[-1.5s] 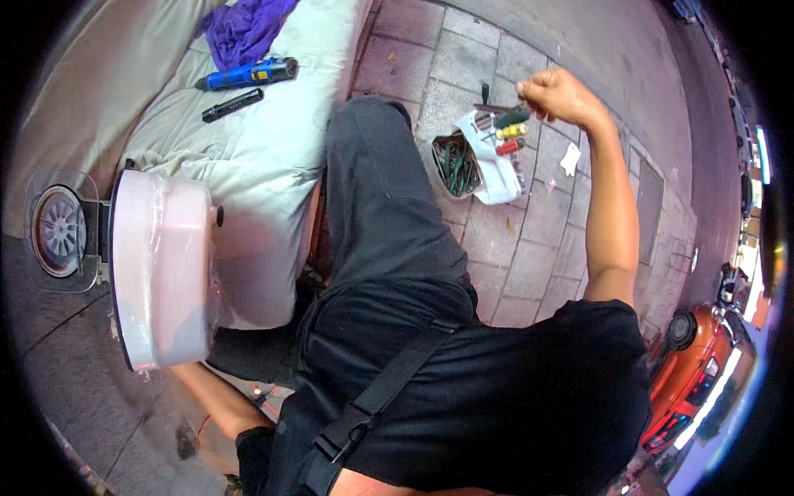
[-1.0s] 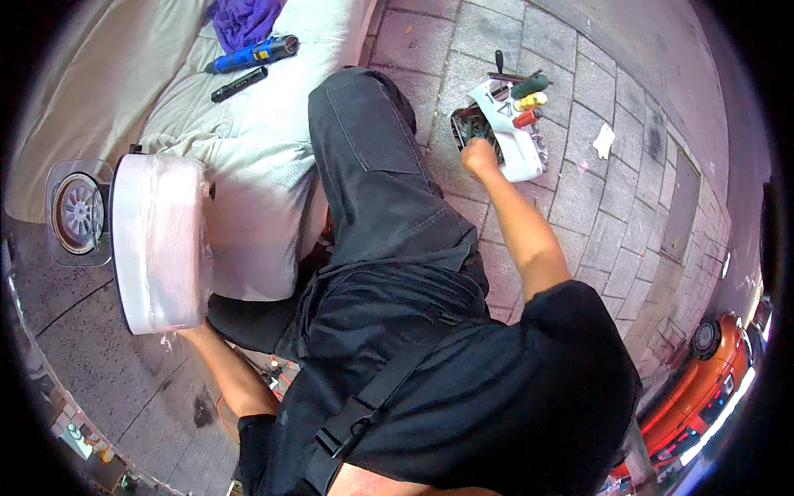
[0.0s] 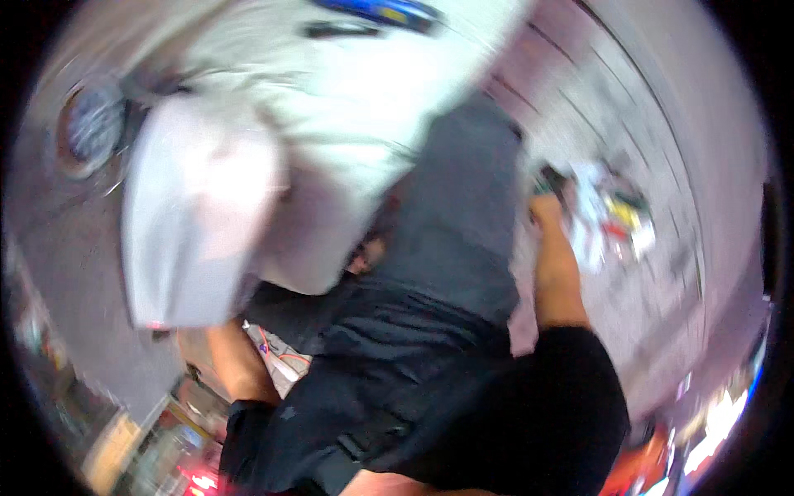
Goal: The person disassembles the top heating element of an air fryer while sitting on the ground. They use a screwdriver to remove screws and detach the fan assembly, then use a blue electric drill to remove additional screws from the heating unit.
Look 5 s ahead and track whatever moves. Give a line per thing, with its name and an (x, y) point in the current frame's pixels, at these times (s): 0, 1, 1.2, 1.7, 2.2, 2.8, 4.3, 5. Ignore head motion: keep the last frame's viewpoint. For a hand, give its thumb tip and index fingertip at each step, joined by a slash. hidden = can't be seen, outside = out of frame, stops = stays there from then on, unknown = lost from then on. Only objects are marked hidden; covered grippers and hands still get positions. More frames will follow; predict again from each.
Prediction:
green-handled pliers: (543, 185) (598, 90) outside (99, 79) (82, 102) (78, 110) (85, 91) (86, 107)
left hand: (188, 235)/(187, 224) (117, 209)/(127, 190) (118, 177)/(127, 162) (120, 161)/(116, 144) (127, 144)/(122, 136) (112, 158)/(110, 153) (118, 108)/(92, 103) (116, 106)/(93, 106)
right hand: (534, 205)/(538, 208) (572, 160)/(565, 92) (232, 24)/outside (103, 87)/(113, 67) (78, 115)/(95, 86) (80, 113)/(87, 99) (82, 113)/(92, 96) (99, 83)/(80, 84)

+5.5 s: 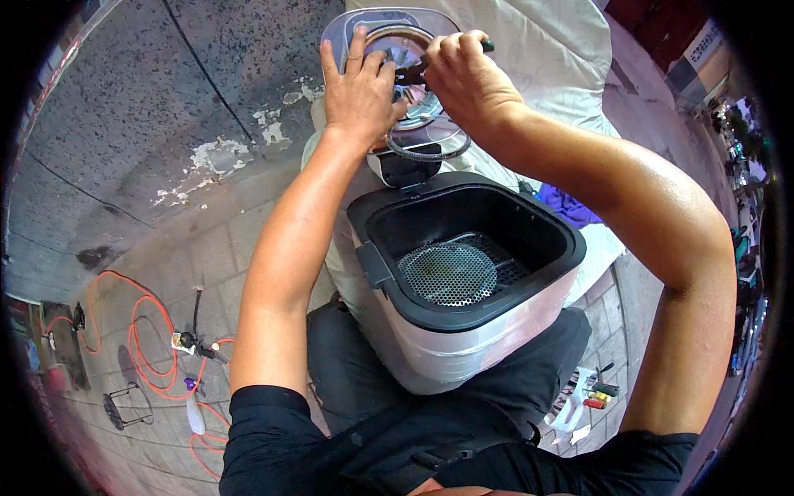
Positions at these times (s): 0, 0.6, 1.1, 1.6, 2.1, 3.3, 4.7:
green-handled pliers: (419, 72) (418, 77) (414, 79) (446, 84) (569, 159) (562, 231) hidden
left hand: (403, 99)/(391, 66) (404, 98)/(389, 67) (404, 97)/(385, 70) (410, 95)/(389, 69) (404, 85)/(388, 71) (390, 83)/(386, 73) (388, 118)/(388, 97)
right hand: (460, 80)/(447, 55) (457, 81)/(448, 60) (456, 103)/(453, 81) (460, 91)/(460, 95) (584, 185)/(579, 179) (564, 250)/(564, 241) (465, 89)/(463, 86)

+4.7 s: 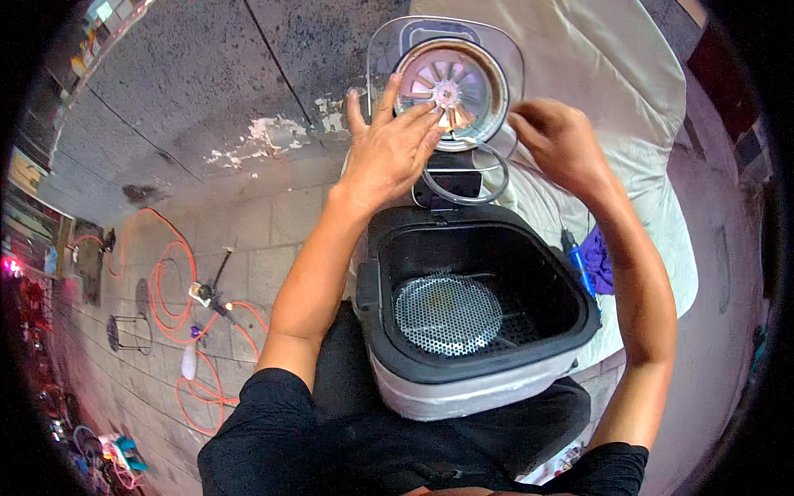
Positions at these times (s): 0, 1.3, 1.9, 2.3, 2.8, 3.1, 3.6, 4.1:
left hand: (432, 135)/(437, 113) (434, 137)/(445, 133) stops
right hand: (517, 119)/(517, 115) (455, 96)/(471, 92) (454, 101)/(469, 91) (452, 97)/(471, 94) (453, 98)/(468, 94) (451, 94)/(475, 94) (452, 93)/(470, 91) (457, 100)/(472, 92)

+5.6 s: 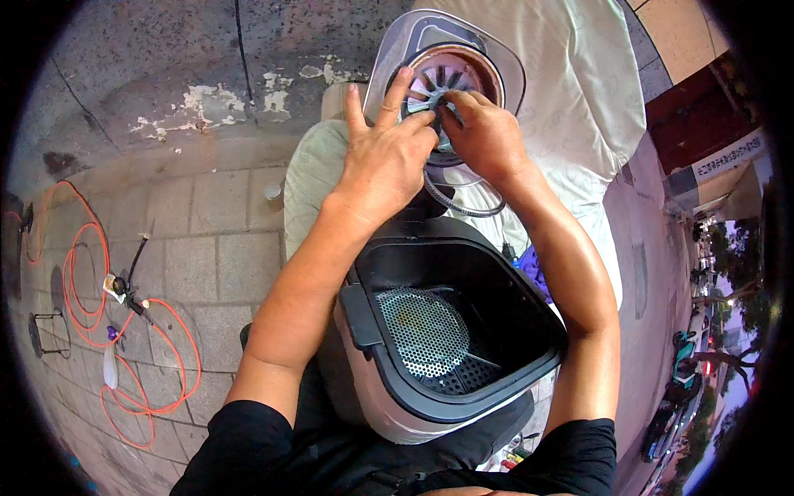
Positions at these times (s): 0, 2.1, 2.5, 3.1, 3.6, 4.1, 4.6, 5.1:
metal fan blade: (437, 94) (443, 102) (487, 110) (613, 293) (549, 312) (554, 316) stops
left hand: (416, 143)/(427, 144) (415, 85)/(423, 81) (455, 84)/(460, 82) (616, 276)/(615, 262) (540, 306)/(537, 299) (529, 404)/(542, 396) (423, 456)/(434, 448) (278, 182)/(287, 175)
right hand: (446, 113)/(451, 103) (475, 118)/(480, 105) (590, 221)/(593, 216) (569, 317)/(561, 318) (562, 324)/(559, 323) (555, 316)/(555, 306) (566, 318)/(563, 307) (588, 217)/(586, 209)

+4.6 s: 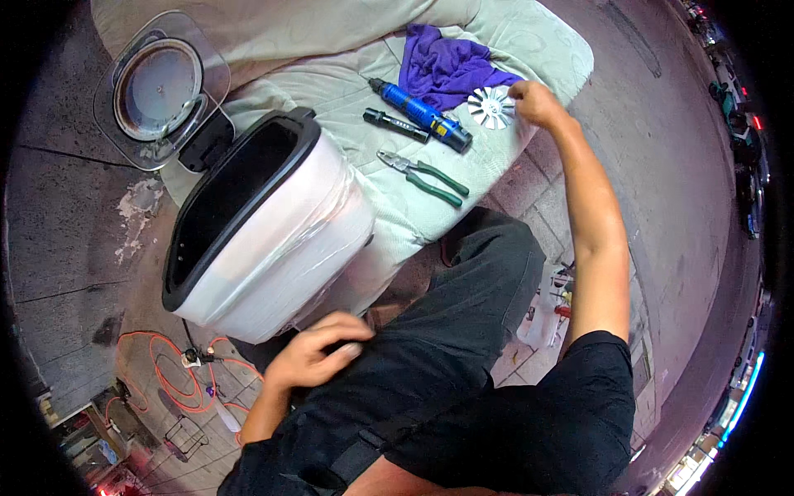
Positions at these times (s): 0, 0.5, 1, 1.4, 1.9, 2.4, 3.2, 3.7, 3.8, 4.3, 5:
small metal spacer: hidden (151, 93) (151, 93) (150, 94) (156, 84) (275, 33) (495, 100) hidden hidden hidden hidden
left hand: (358, 354)/(369, 341) (116, 229)/(124, 219) (165, 163)/(160, 156) (166, 160)/(161, 151) (168, 162)/(162, 153) (159, 169)/(153, 162) (150, 176)/(145, 169) (151, 173)/(148, 164) (153, 170)/(150, 162) (168, 161)/(164, 153) (169, 161)/(167, 152)
right hand: (522, 102)/(511, 93) outside (177, 81)/(181, 66) (170, 82)/(177, 69) (189, 69)/(187, 60) (304, 35)/(308, 24) (501, 108)/(501, 101) (523, 88)/(520, 84) (521, 77)/(519, 72) outside (179, 77)/(186, 65)

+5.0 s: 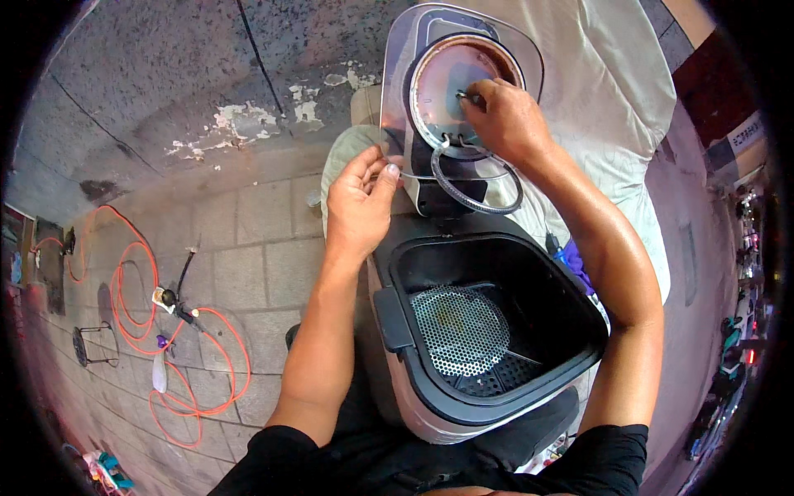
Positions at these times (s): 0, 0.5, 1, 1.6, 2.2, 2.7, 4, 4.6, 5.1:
blue electric screwdriver: (558, 254) (558, 254) (558, 254) (558, 254) (558, 254) (558, 254) (560, 272) (592, 247) (588, 201)
left hand: (392, 168)/(382, 149) (392, 167)/(384, 149) (391, 167)/(381, 149) (389, 168)/(380, 149) (387, 167)/(378, 147) (383, 166)/(372, 148) (377, 161)/(372, 145) (391, 164)/(389, 151) (403, 165)/(399, 153)
right hand: (469, 104)/(475, 96) (464, 99)/(475, 102) (469, 105)/(473, 102) (508, 85)/(519, 79) (508, 87)/(526, 95) (509, 89)/(521, 96) (561, 291)/(572, 291) (582, 263)/(585, 254) (583, 222)/(589, 203)

